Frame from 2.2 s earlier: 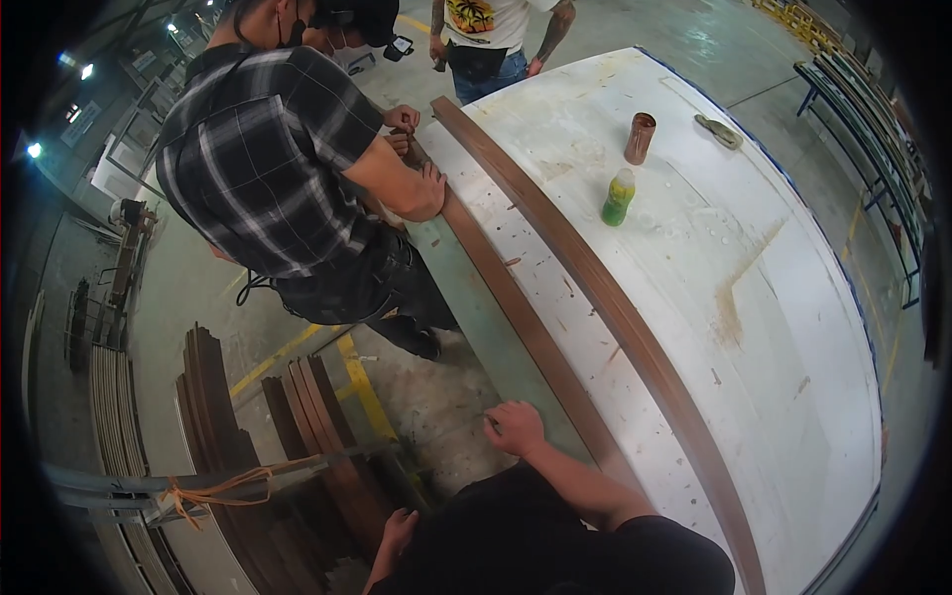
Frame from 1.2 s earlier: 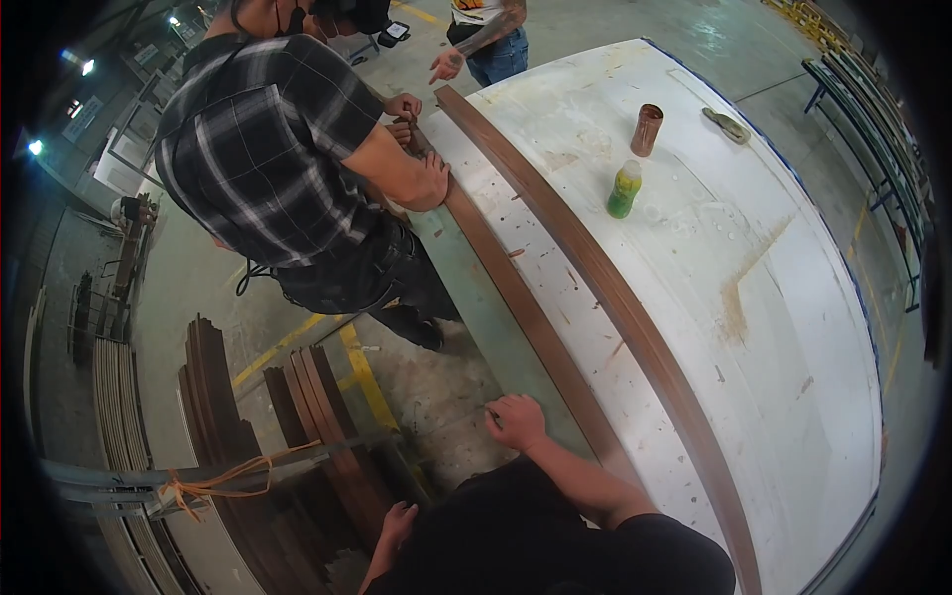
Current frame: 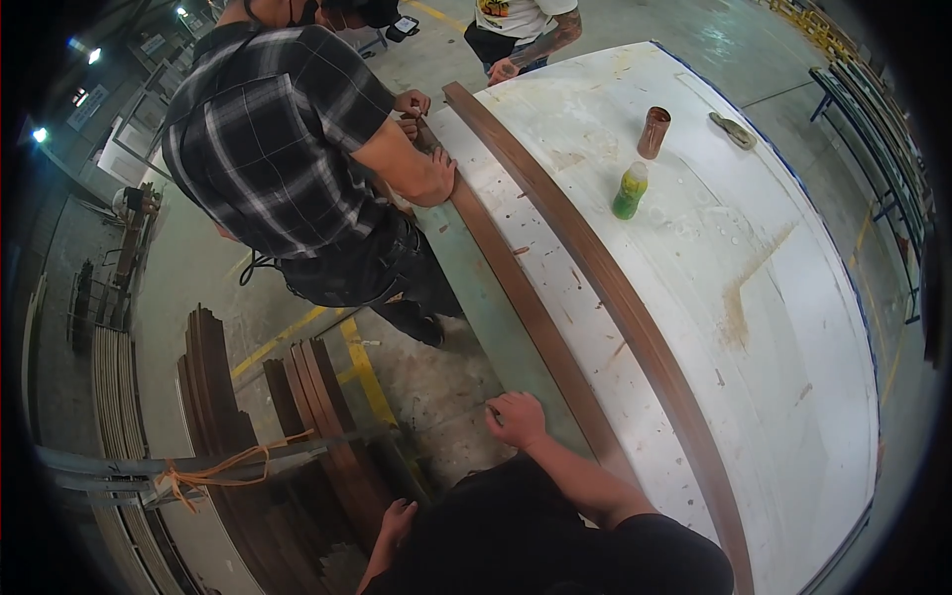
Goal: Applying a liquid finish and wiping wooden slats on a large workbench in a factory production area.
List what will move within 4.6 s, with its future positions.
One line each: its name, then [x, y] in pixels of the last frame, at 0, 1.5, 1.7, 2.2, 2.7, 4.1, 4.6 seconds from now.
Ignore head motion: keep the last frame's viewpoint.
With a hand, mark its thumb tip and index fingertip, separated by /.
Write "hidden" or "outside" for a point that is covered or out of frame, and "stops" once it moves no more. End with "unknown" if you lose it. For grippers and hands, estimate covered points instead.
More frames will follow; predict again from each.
right hand: [490, 412]/[491, 408] [489, 413]/[491, 410] [489, 414]/[490, 410] [490, 413]/[492, 410] [491, 413]/[492, 410] [363, 528]/[335, 509] [403, 455]/[398, 434]

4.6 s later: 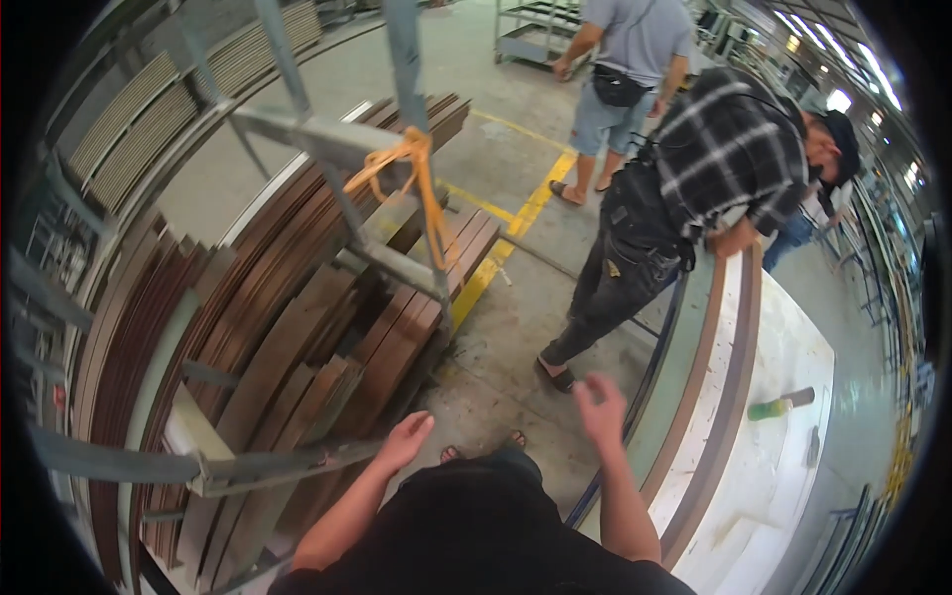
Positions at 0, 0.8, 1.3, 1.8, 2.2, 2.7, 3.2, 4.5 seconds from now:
bundle of brown wooden slats: [283, 454] [283, 454] [283, 454] [283, 454] [283, 454] [282, 465] [281, 477] [307, 452]
left hand: [430, 421]/[432, 413] [387, 490]/[377, 491] [379, 494]/[371, 497] [384, 514]/[377, 519] [365, 505]/[362, 510] [398, 539]/[403, 548] [353, 487]/[360, 488] [297, 424]/[319, 427]
right hand: [581, 388]/[592, 372] [781, 398]/[780, 332] [455, 356]/[449, 325] [461, 461]/[464, 442] [468, 431]/[472, 420] [401, 392]/[386, 343] [331, 368]/[345, 347] [323, 373]/[341, 368]

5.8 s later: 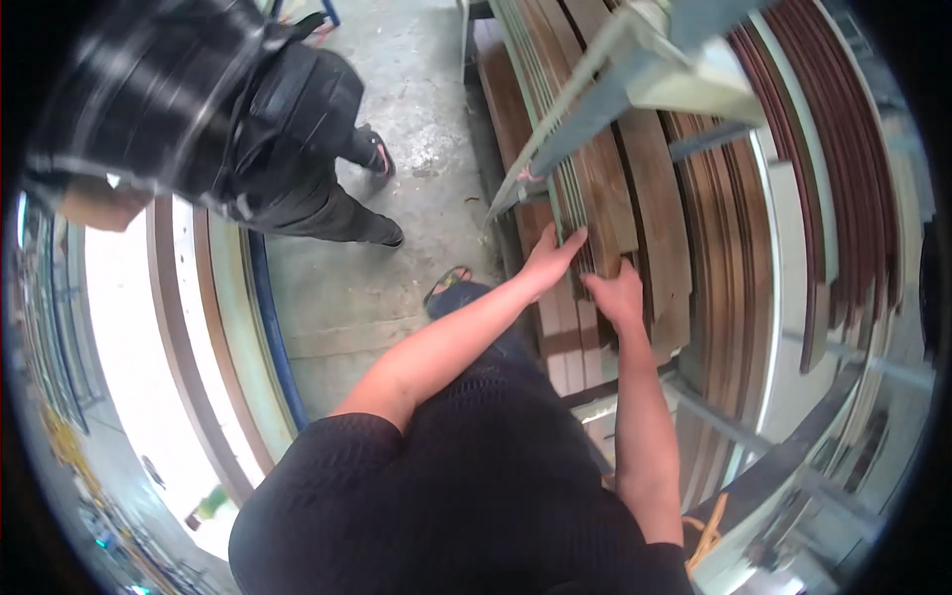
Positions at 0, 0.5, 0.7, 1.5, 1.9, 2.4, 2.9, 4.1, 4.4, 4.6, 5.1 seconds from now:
bundle of brown wooden slats: [583, 156] [559, 119] [564, 118] [592, 129] [589, 169] [618, 186] [618, 200] [594, 368] [590, 401] [595, 428] [575, 453]
left hand: [580, 228]/[565, 222] [603, 238]/[563, 234] [608, 240]/[568, 237] [654, 248]/[617, 250] [605, 217]/[589, 220] [621, 173]/[596, 183] [642, 172]/[616, 176] [585, 431]/[574, 403] [577, 479]/[560, 430] [572, 500]/[563, 444] [566, 490]/[568, 449]
right hand: [586, 276]/[609, 263] [583, 280]/[599, 274] [586, 277]/[602, 270] [640, 189]/[633, 196] [613, 256]/[614, 242] [633, 312]/[640, 276] [602, 323]/[624, 283] [590, 454]/[608, 424] [566, 450]/[589, 420] [577, 474]/[590, 446] [589, 494]/[594, 460]

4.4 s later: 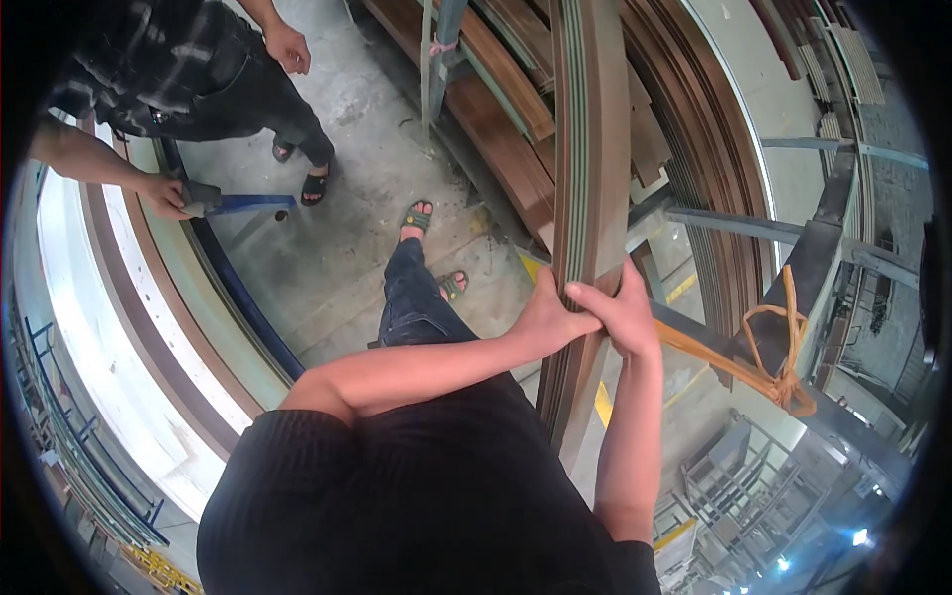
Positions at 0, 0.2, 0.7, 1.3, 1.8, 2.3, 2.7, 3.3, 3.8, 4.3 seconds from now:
bundle of brown wooden slats: [589, 238] [602, 265] [597, 309] [589, 308] [568, 333] [569, 353] [556, 368] [535, 304] [519, 340] [517, 358]
left hand: [605, 315]/[566, 272] [608, 340]/[575, 283] [597, 331]/[582, 288] [582, 333]/[595, 287] [571, 331]/[591, 299] [577, 295]/[583, 271] [553, 300]/[564, 264] [514, 314]/[527, 285] [508, 304]/[519, 283] [506, 329]/[511, 291]
right hand: [579, 281]/[593, 245] [603, 307]/[606, 275] [625, 326]/[616, 289] [641, 325]/[621, 290] [644, 307]/[618, 285] [631, 315]/[620, 286] [551, 432]/[595, 376] [522, 438]/[567, 380] [524, 441]/[572, 384] [518, 444]/[570, 400]

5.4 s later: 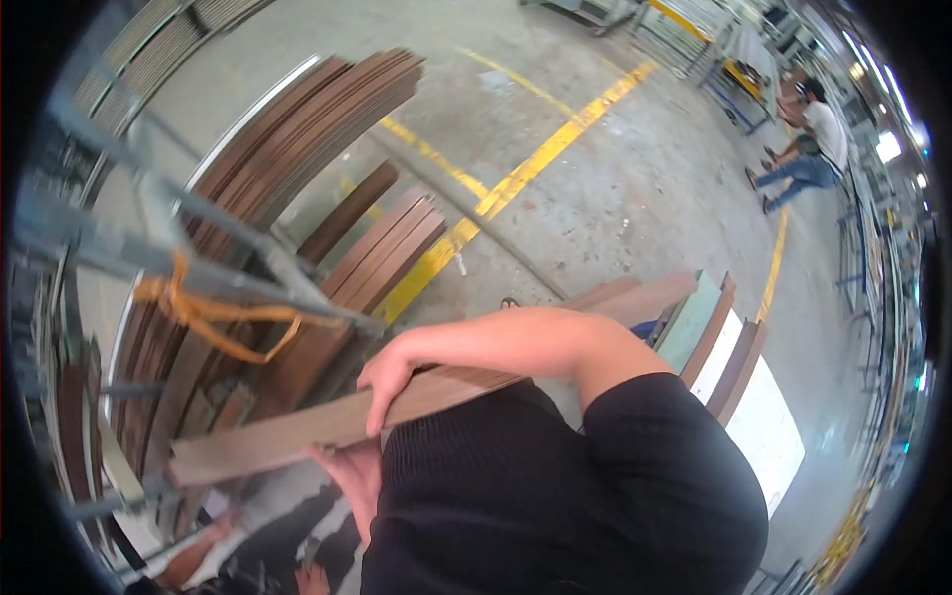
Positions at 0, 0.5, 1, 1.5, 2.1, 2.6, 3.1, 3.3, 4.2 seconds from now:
bundle of brown wooden slats: [424, 394] [514, 215] [610, 70] [713, 82] [811, 181] [854, 259] [857, 359] [853, 390] [813, 500]
left hand: [306, 448]/[330, 411] [461, 276]/[460, 253] [591, 91]/[574, 90] [708, 76]/[696, 82] [805, 160]/[797, 161] [861, 248]/[854, 263] [862, 362]/[852, 368] [859, 395]/[849, 400] [810, 508]/[801, 504]
right hand: [381, 435]/[369, 398] [532, 233]/[480, 229] [631, 76]/[577, 69] [733, 94]/[702, 77] [819, 183]/[816, 176] [856, 251]/[854, 268] [863, 352]/[851, 367] [859, 377]/[845, 400] [829, 485]/[814, 496]

